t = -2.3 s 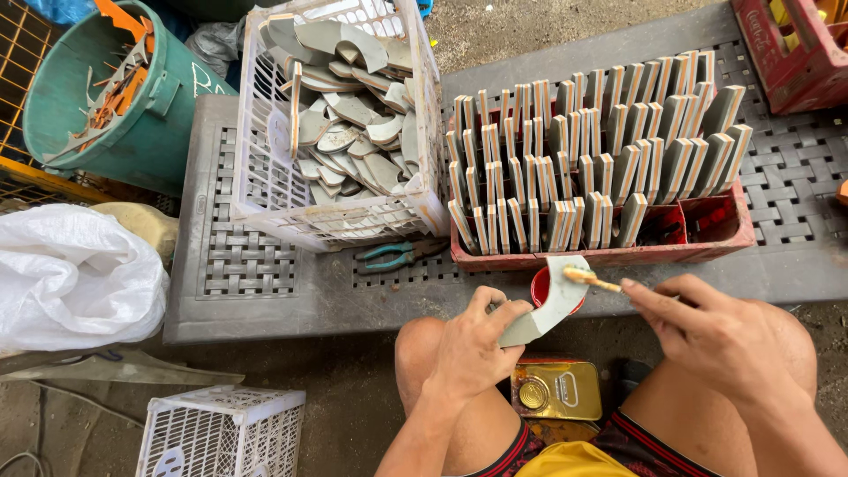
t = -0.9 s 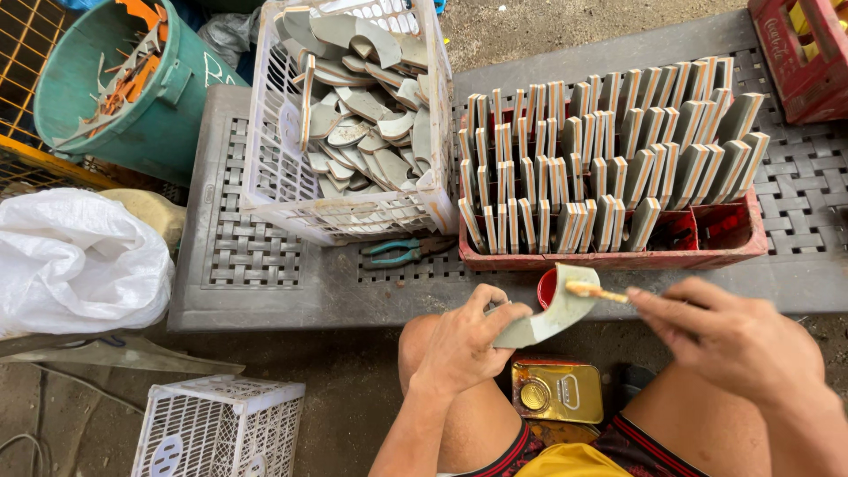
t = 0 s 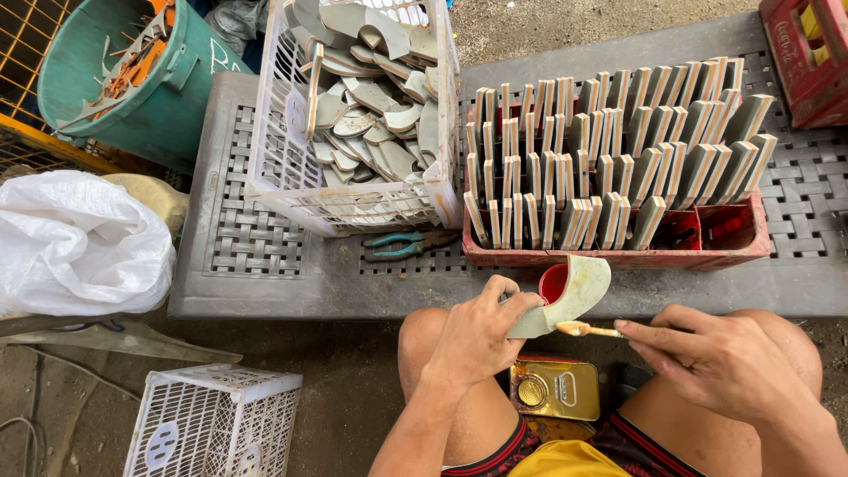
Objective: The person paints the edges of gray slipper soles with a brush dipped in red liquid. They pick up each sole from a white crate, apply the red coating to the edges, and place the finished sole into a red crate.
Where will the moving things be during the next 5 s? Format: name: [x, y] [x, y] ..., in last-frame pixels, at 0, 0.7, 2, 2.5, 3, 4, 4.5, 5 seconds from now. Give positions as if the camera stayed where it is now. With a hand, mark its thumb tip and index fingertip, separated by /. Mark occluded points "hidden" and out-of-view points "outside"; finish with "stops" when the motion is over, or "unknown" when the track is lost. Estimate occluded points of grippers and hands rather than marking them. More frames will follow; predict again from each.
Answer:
glue-coated toothbrush: [600, 331] [642, 275] [847, 249] [837, 250] [831, 249] hidden hidden hidden
curved gray sole piece: [572, 302] [570, 303] [708, 216] [670, 227] [666, 227] [659, 226] stops
left hand: [523, 331]/[535, 298] [517, 332]/[533, 303] [681, 222]/[692, 186] [661, 220]/[669, 204] [671, 231]/[670, 224] [514, 107]/[493, 113] [399, 157]/[397, 150] [413, 135]/[422, 137]
right hand: [633, 349]/[612, 318] [663, 307]/[660, 286] [833, 267]/[835, 259] [828, 269]/[830, 256] [820, 268]/[823, 254] [784, 279]/[788, 272] unknown

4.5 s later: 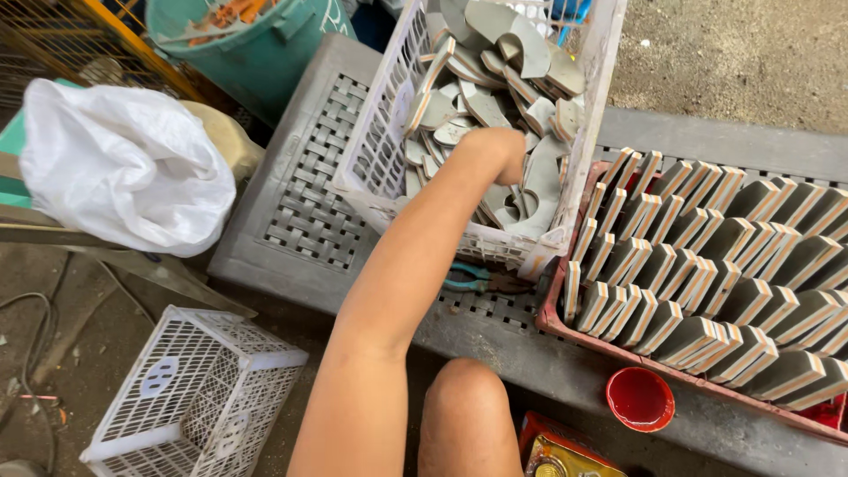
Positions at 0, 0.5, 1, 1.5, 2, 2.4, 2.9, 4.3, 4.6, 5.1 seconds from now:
glue-coated toothbrush: hidden hidden [743, 433] [674, 412] [654, 429] [768, 466] [666, 436] [740, 415] [766, 416] [685, 449]
curved gray sole piece: hidden [547, 115] [431, 323] [566, 361] [586, 366] [601, 373] [642, 401] [633, 393] [634, 395] [640, 404]
left hand: [509, 176]/[506, 166] [533, 157]/[541, 161] [413, 332]/[399, 329] [558, 399]/[557, 384] [583, 407]/[574, 393] [604, 423]/[595, 395] [641, 457]/[632, 421] [639, 457]/[629, 422] [638, 455]/[629, 422] [632, 455]/[633, 421]

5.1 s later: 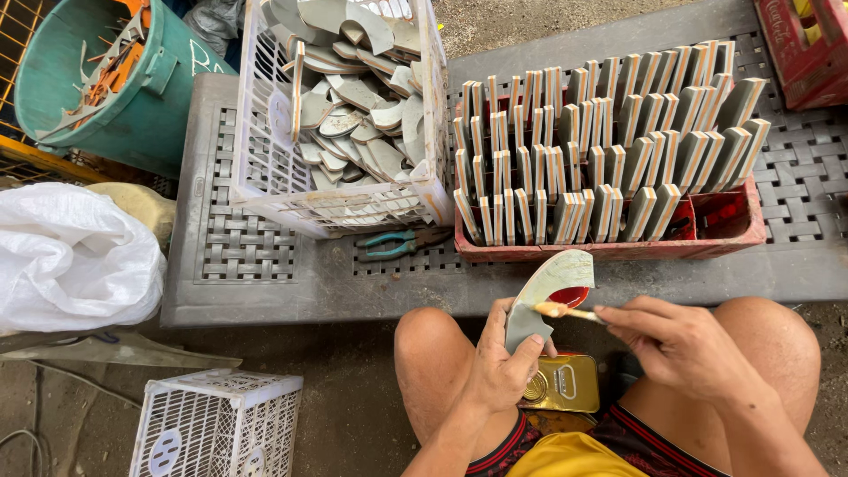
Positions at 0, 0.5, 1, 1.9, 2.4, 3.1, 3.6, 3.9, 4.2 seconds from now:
glue-coated toothbrush: [580, 314] [597, 304] [559, 306] [594, 318] [629, 282] [626, 287] [592, 329] [600, 296] [658, 283]
curved gray sole piece: [535, 293] [540, 294] [538, 285] [559, 300] [564, 318] [559, 315] [561, 300] [559, 318] [557, 308]
left hand: [540, 335]/[537, 309] [545, 338]/[541, 311] [549, 335]/[538, 309] [520, 334]/[529, 301] [511, 345]/[530, 314] [505, 341]/[525, 311] [510, 335]/[524, 302] stops
right hand: [620, 333]/[600, 308] [629, 329]/[617, 307] [593, 323]/[594, 298] [631, 334]/[622, 310] [657, 313]/[652, 291] [671, 307]/[661, 280] [633, 341]/[622, 316] [646, 311]/[644, 293] [682, 305]/[689, 282]

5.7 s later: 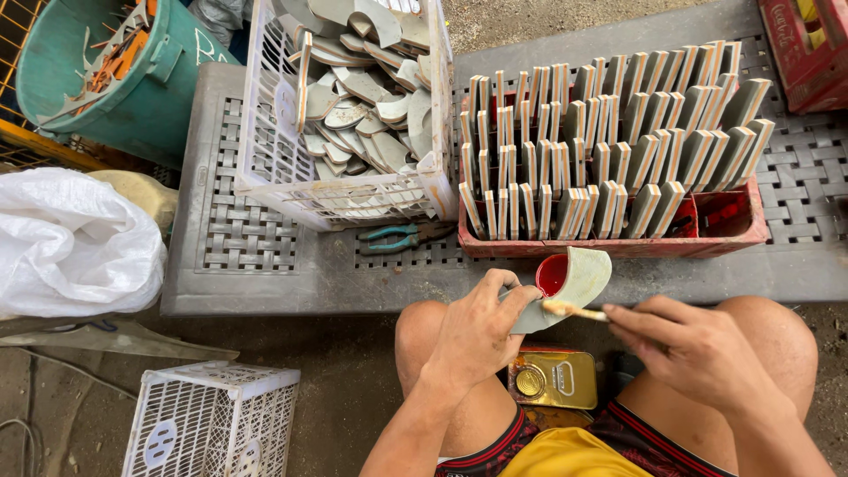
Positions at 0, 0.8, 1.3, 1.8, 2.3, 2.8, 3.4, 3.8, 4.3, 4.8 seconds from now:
glue-coated toothbrush: [587, 314] [618, 289] [717, 243] [782, 249] [771, 253] [769, 253] [766, 254] [763, 254] stops
curved gray sole piece: [571, 294] [558, 290] [571, 299] [698, 234] [679, 221] [666, 223] [649, 236] [659, 236] stops
left hand: [517, 326]/[534, 293] [513, 320]/[526, 288] [532, 334]/[537, 293] [658, 265]/[683, 215] [693, 219]/[686, 202] [684, 210]/[673, 201] [658, 219]/[665, 207] [665, 222]/[682, 205] [651, 225]/[717, 166] [676, 224]/[675, 190]
right hand: [628, 341]/[616, 314] [639, 320]/[636, 296] [728, 269]/[737, 244] [776, 277]/[785, 259] [766, 282]/[778, 264] [765, 283]/[776, 263] [760, 284]/[773, 263] [757, 283]/[770, 263] stops

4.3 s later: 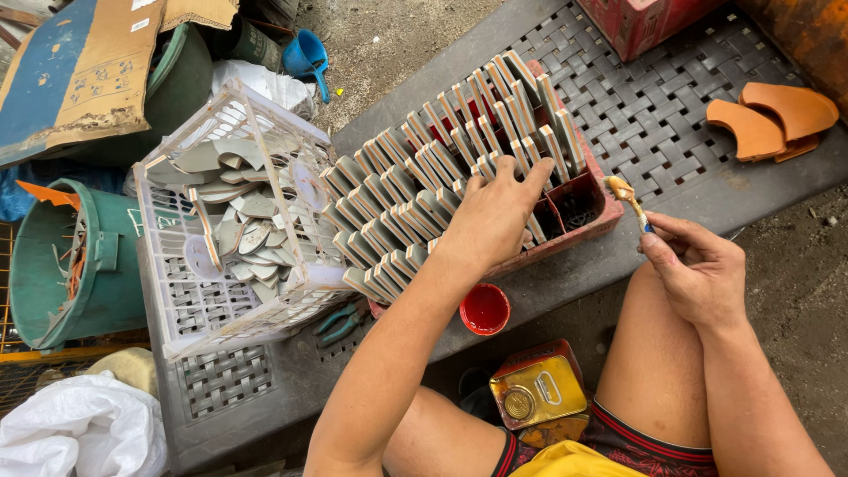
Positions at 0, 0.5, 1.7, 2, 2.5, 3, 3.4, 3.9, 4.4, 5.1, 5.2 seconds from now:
glue-coated toothbrush: [639, 212] [637, 210] [636, 212] [635, 211] [635, 210] [635, 208] [633, 204] [639, 204] [643, 198] [670, 207] [674, 205]
curved gray sole piece: [535, 228] [538, 232] [539, 228] [537, 224] [539, 219] [535, 222] [542, 208] [545, 216] stops
left hand: [521, 235]/[544, 166] [541, 225]/[528, 196] [544, 227]/[526, 200] [541, 220]/[521, 205] [547, 231]/[537, 189] [528, 232]/[531, 160] [542, 229]/[531, 173] [518, 215]/[497, 165] [254, 277]/[254, 274] [320, 226]/[319, 222] [318, 223]/[313, 215]
right hand: [645, 244]/[649, 218] [644, 242]/[648, 216] [644, 242]/[646, 217] [643, 242]/[647, 217] [644, 241]/[647, 216] [643, 238]/[647, 214] [643, 238]/[647, 212] [648, 235]/[651, 209] [654, 230]/[653, 216] [665, 222]/[671, 226] [668, 223]/[674, 220]

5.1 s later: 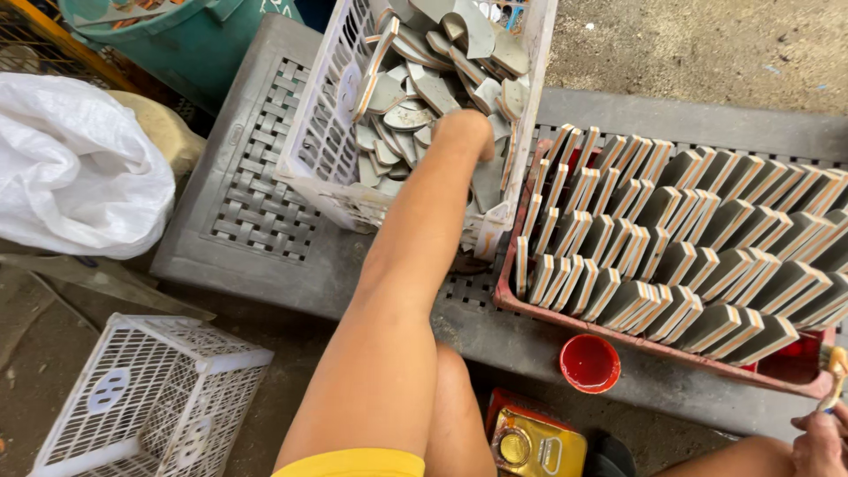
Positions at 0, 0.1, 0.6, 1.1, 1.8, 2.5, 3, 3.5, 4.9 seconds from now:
glue-coated toothbrush: [835, 391] [841, 392] outside [634, 386] [618, 399] [761, 438] [615, 408] [650, 386] [641, 414]
curved gray sole piece: hidden hidden [343, 263] [370, 317] [479, 336] [542, 360] [600, 384] [598, 385] [615, 396]
left hand: [480, 155]/[476, 148] [482, 151]/[477, 137] [375, 266]/[348, 257] [358, 323]/[338, 296] [486, 366]/[485, 348] [539, 386]/[540, 382] [599, 420]/[594, 409] [601, 426]/[593, 414] [603, 431]/[603, 417]
right hand: [822, 401]/[811, 404] [825, 404]/[820, 401] [826, 429]/[827, 418] [655, 420]/[656, 395] [638, 433]/[633, 404] [765, 472]/[746, 439] [650, 445]/[649, 413] [663, 426]/[670, 399] [679, 455]/[668, 422]

